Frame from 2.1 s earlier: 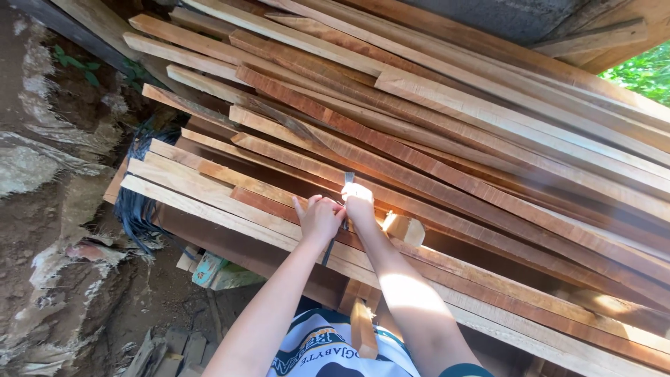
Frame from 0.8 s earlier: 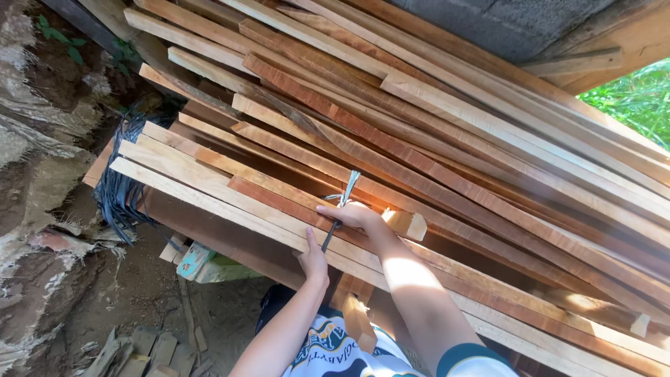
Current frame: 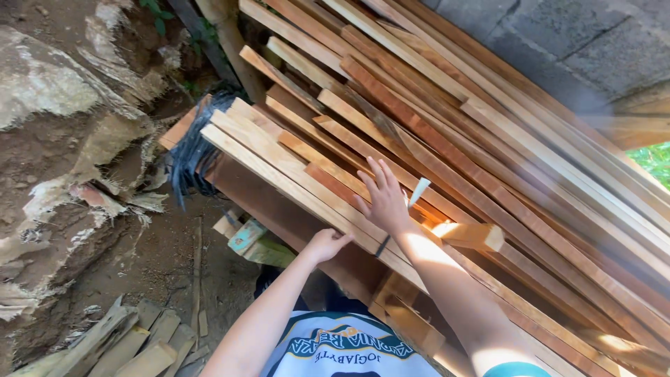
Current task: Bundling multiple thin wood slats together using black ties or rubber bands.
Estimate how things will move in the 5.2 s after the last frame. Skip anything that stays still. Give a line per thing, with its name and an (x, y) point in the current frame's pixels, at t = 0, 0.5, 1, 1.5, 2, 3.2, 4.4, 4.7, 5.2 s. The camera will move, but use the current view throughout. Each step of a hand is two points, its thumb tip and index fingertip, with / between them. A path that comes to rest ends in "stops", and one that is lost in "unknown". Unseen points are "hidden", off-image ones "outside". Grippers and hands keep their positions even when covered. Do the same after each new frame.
left hand: (353, 237)/(343, 244) (241, 183)/(244, 182) (201, 146)/(202, 141) (220, 153)/(220, 152) (221, 156)/(222, 154) (214, 164)/(218, 174) (221, 153)/(221, 152) (226, 157)/(223, 157) (226, 159)/(223, 158)
right hand: (354, 196)/(359, 172) (220, 176)/(221, 170) (213, 157)/(218, 150) (225, 156)/(229, 160) (212, 145)/(211, 145) (225, 108)/(218, 112) (226, 168)/(237, 169) (219, 160)/(231, 166) (233, 169)/(238, 173)

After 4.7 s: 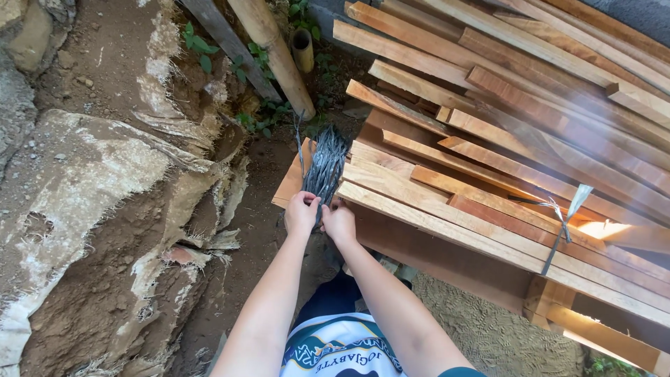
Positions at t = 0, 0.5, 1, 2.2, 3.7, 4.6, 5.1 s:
black plastic tie strip: hidden hidden hidden (405, 152) hidden (315, 206) (321, 200)
left hand: (319, 201)/(315, 200) (320, 202)/(314, 201) (315, 195)/(316, 200) (317, 204)/(316, 203) (323, 196)/(317, 187) (324, 197)/(321, 200) (321, 217)/(308, 202)
right hand: (321, 208)/(328, 209) (327, 210)/(330, 211) (322, 202)/(325, 206) (406, 161)/(393, 160) (324, 219)/(331, 216) (315, 222)/(309, 216) (347, 230)/(336, 217)

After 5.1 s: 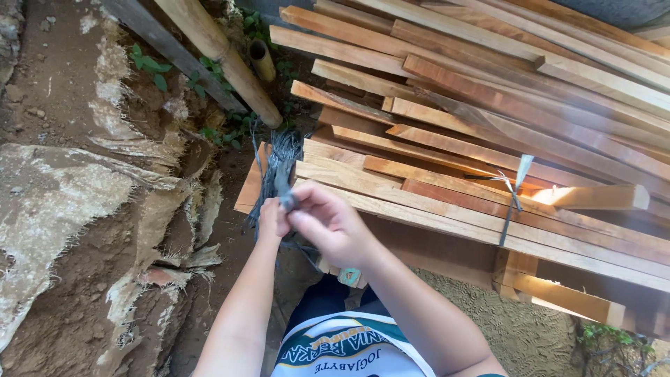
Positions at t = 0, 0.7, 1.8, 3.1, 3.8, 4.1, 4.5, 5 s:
black plastic tie strip: (285, 197) (390, 178) (629, 271) (604, 245) (596, 251) (597, 254) (580, 253) (539, 319)
left hand: (295, 216)/(282, 204) (339, 189)/(348, 193) (567, 275)/(557, 269) (560, 273)/(587, 232) (593, 249)/(581, 232) (610, 262)/(594, 238) (585, 259)/(574, 241) (597, 254)/(597, 237)
right hand: (291, 213)/(278, 202) (393, 185)/(386, 184) (633, 264)/(618, 257) (619, 258)/(624, 239) (617, 296)/(610, 276) (601, 279)/(589, 264) (606, 290)/(588, 280) (558, 292)/(547, 293)

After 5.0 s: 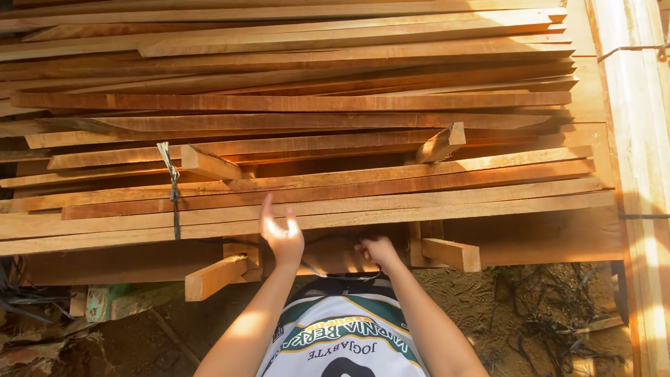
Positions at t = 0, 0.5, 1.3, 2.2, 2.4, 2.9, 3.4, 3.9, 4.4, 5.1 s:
black plastic tie strip: (351, 275) (339, 270) (366, 265) (370, 229) (375, 222) (359, 209) (370, 263) (366, 263) (365, 261) (377, 249)
left hand: (289, 209)/(272, 194) (359, 172)/(343, 181) (380, 169)/(373, 180) (378, 167)/(378, 173) (369, 165)/(375, 172) (359, 174)/(351, 183) (370, 178)/(360, 187) (387, 185)/(372, 190) (395, 177)/(379, 188) (376, 169)/(381, 151)
right hand: (363, 242)/(362, 246) (375, 229)/(369, 226) (374, 234)/(364, 236) (377, 239)/(370, 251) (382, 210)/(378, 227) (384, 201)/(377, 210) (395, 235)/(378, 234) (370, 244)/(370, 234) (373, 236)/(373, 238) (381, 228)/(377, 229)

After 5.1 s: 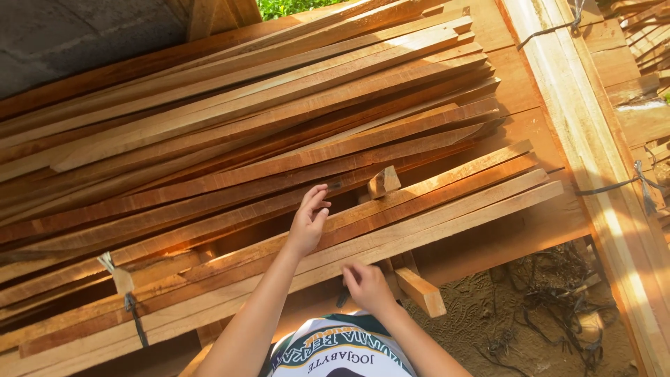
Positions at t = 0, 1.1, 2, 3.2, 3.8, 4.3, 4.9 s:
black plastic tie strip: (343, 293) (312, 208) (320, 206) (336, 230) (325, 225) (333, 204) (318, 198)
left hand: (326, 211)/(328, 190) (316, 220)/(317, 217) (314, 217)/(315, 214) (316, 204)/(329, 221) (317, 188)/(320, 209) (311, 181)/(321, 200) (303, 192)/(305, 212)
right hand: (343, 270)/(341, 270) (336, 277)/(336, 278) (343, 285)/(348, 278) (328, 199)/(340, 215) (330, 243)/(340, 230) (327, 218)/(321, 228) (317, 214)/(316, 212)

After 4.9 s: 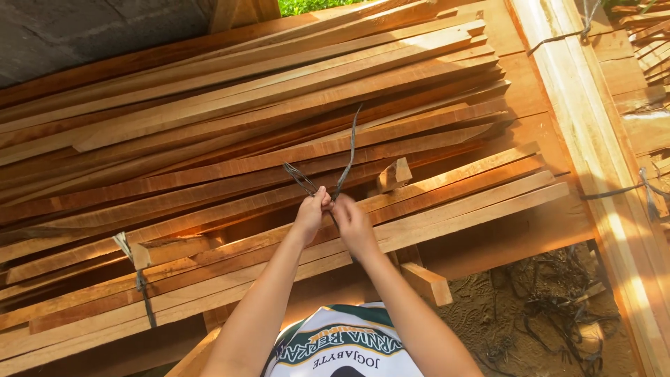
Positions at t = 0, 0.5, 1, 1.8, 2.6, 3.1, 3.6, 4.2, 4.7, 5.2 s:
black plastic tie strip: (338, 191) (357, 207) (345, 183) (332, 195) (336, 196) (332, 193) (329, 196) (329, 194) (332, 202) (341, 201)
left hand: (323, 185)/(324, 204) (330, 181)/(341, 195) (340, 200)/(339, 215) (323, 179)/(332, 207) (329, 187)/(335, 194) (336, 197)/(336, 197) (336, 201)/(336, 199) (332, 190)/(335, 198) (330, 188)/(332, 197) (342, 200)/(343, 206)
right hand: (338, 205)/(336, 204) (364, 257)/(358, 264) (348, 191)/(340, 196) (339, 201)/(337, 209) (334, 193)/(335, 205) (337, 195)/(344, 193) (345, 206)/(338, 208) (336, 197)/(330, 195) (344, 227)/(346, 232) (344, 227)/(344, 226)

